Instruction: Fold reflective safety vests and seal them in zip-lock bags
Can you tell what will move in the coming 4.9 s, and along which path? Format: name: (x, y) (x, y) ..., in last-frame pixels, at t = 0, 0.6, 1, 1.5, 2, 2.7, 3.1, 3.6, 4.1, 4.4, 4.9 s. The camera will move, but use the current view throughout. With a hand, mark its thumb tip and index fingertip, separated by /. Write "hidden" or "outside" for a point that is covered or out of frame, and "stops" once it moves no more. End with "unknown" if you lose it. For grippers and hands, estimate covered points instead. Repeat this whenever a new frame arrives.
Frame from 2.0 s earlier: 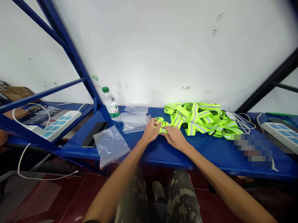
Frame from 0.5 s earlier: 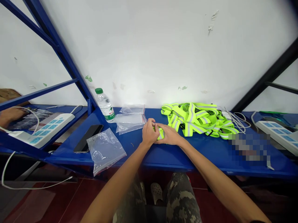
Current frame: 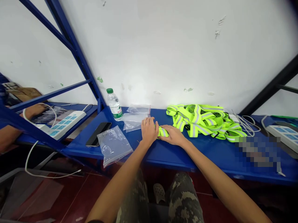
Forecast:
folded neon yellow reflective vest: (162, 132) (159, 130) (164, 129) (167, 124) (167, 125) (165, 126) (165, 126) (164, 128) (167, 122) stops
clear zip-lock bag: (114, 145) (124, 141) (143, 137) (145, 135) (148, 120) (147, 120) (145, 119) (150, 113) (157, 113) (157, 111) (157, 108)
left hand: (156, 123)/(155, 119) (148, 137)/(144, 126) (159, 142)/(157, 136) (159, 137)/(158, 139) (158, 120)/(159, 120) (157, 124)/(158, 121) (156, 122)/(157, 119) (158, 121)/(161, 120) (167, 126)/(171, 124) (165, 123)/(163, 116) (168, 120)/(165, 118)
right hand: (159, 137)/(159, 127) (159, 135)/(160, 125) (163, 135)/(165, 124) (165, 129)/(170, 121) (165, 130)/(170, 120) (164, 132)/(167, 121) (164, 131)/(168, 121) (161, 134)/(164, 122) (168, 128)/(172, 117) (167, 127)/(172, 119) (165, 129)/(173, 120)

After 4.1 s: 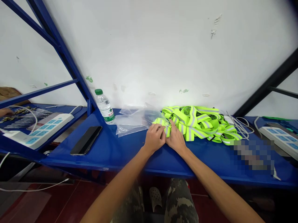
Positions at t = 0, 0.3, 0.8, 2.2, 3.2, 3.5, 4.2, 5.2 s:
folded neon yellow reflective vest: (162, 126) (163, 126) (162, 126) (165, 127) (173, 134) (173, 134) (174, 132) (169, 132)
clear zip-lock bag: (152, 117) (151, 114) (151, 111) (150, 117) (155, 119) (156, 118) (159, 118) (155, 120)
left hand: (162, 131)/(166, 128) (160, 128)/(158, 121) (163, 124)/(160, 122) (164, 125)/(163, 124) (162, 130)/(164, 125) (162, 130)/(164, 126) (166, 132)/(169, 130) (168, 132)/(164, 128)
right hand: (164, 132)/(168, 121) (163, 132)/(168, 123) (160, 134)/(169, 124) (162, 136)/(171, 120) (168, 130)/(166, 129) (168, 129)/(168, 129) (170, 126)/(170, 126) (168, 130)/(167, 127)

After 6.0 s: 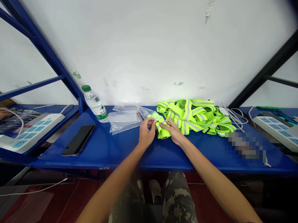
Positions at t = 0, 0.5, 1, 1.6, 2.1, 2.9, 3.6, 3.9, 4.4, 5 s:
folded neon yellow reflective vest: (160, 126) (159, 124) (156, 125) (158, 122) (156, 122) (153, 120) (151, 121) (155, 120) (152, 121) (152, 121)
clear zip-lock bag: (149, 116) (149, 116) (147, 117) (152, 119) (152, 118) (152, 117) (151, 119) (155, 118) (152, 121) (152, 122)
left hand: (156, 122)/(155, 121) (160, 130)/(160, 124) (154, 123)/(154, 124) (163, 129)/(164, 129) (163, 130)/(156, 121) (158, 126)/(151, 121) (152, 127)/(147, 123) (159, 129)/(150, 121) (154, 127)/(147, 127) (156, 133)/(161, 121)
right hand: (160, 125)/(164, 125) (159, 125)/(164, 122) (158, 131)/(158, 124) (163, 123)/(163, 123) (163, 128)/(160, 122) (161, 125)/(155, 124) (159, 133)/(156, 133) (161, 129)/(159, 124) (156, 135)/(153, 132) (163, 131)/(157, 127)

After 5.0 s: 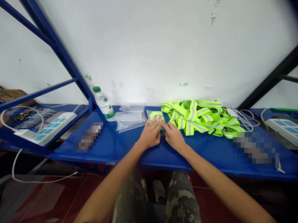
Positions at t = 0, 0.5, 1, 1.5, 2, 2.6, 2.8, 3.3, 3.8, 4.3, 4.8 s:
folded neon yellow reflective vest: (156, 120) (155, 120) (157, 119) (157, 115) (157, 115) (157, 116) (157, 116) (159, 116) (169, 119) (165, 121) (155, 128)
clear zip-lock bag: (156, 121) (155, 121) (157, 119) (157, 116) (157, 116) (157, 117) (157, 117) (159, 117) (168, 118) (165, 120) (156, 127)
left hand: (160, 132)/(165, 121) (156, 130)/(161, 124) (158, 129)/(164, 121) (162, 125)/(167, 114) (160, 123)/(164, 116) (162, 125)/(166, 117) (163, 125)/(166, 117) (170, 126)/(168, 112) (179, 119)/(182, 110) (175, 108)/(174, 109) (167, 114)/(162, 119)
right hand: (167, 130)/(161, 127) (168, 132)/(163, 133) (167, 130)/(164, 131) (168, 123)/(163, 120) (169, 123)/(162, 122) (169, 124)/(164, 124) (167, 124)/(165, 122) (169, 119)/(169, 116) (179, 114)/(180, 111) (177, 114)/(176, 113) (165, 123)/(166, 127)

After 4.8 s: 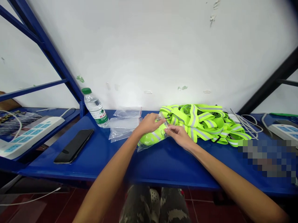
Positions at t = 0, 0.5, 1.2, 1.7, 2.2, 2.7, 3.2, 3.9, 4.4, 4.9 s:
folded neon yellow reflective vest: (152, 134) (147, 133) (147, 132) (150, 136) (151, 137) stops
left hand: (166, 119)/(160, 124) (161, 120)/(158, 125) (160, 118)/(157, 122) (164, 122)/(161, 126) (164, 122)/(162, 126) (161, 119)/(162, 121) (162, 119)/(163, 122) (162, 119)/(164, 121) stops
right hand: (164, 129)/(165, 134) (161, 131)/(163, 135) (163, 132)/(167, 128) (163, 127)/(163, 129) (164, 127)/(166, 133) (164, 126)/(164, 130) (165, 126)/(164, 129) (165, 126)/(164, 129) (162, 120)/(162, 123) (163, 122)/(163, 124)

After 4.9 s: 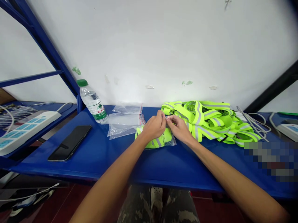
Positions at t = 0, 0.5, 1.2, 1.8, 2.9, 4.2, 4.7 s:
folded neon yellow reflective vest: (155, 137) (155, 137) (155, 137) (155, 138) (154, 136) (151, 133) (148, 131)
clear zip-lock bag: (156, 136) (156, 136) (157, 136) (157, 137) (156, 135) (152, 131) (149, 129)
left hand: (165, 117)/(165, 117) (165, 117)/(165, 117) (167, 120)/(167, 119) (166, 119)/(167, 119) (164, 116)/(165, 116) (154, 112)/(154, 112) (149, 110)/(150, 110)
right hand: (166, 119)/(165, 122) (166, 120)/(168, 118) (166, 119)/(173, 115) (167, 123)/(173, 120) (167, 126)/(172, 123) (166, 128)/(172, 128) (166, 128)/(173, 128)

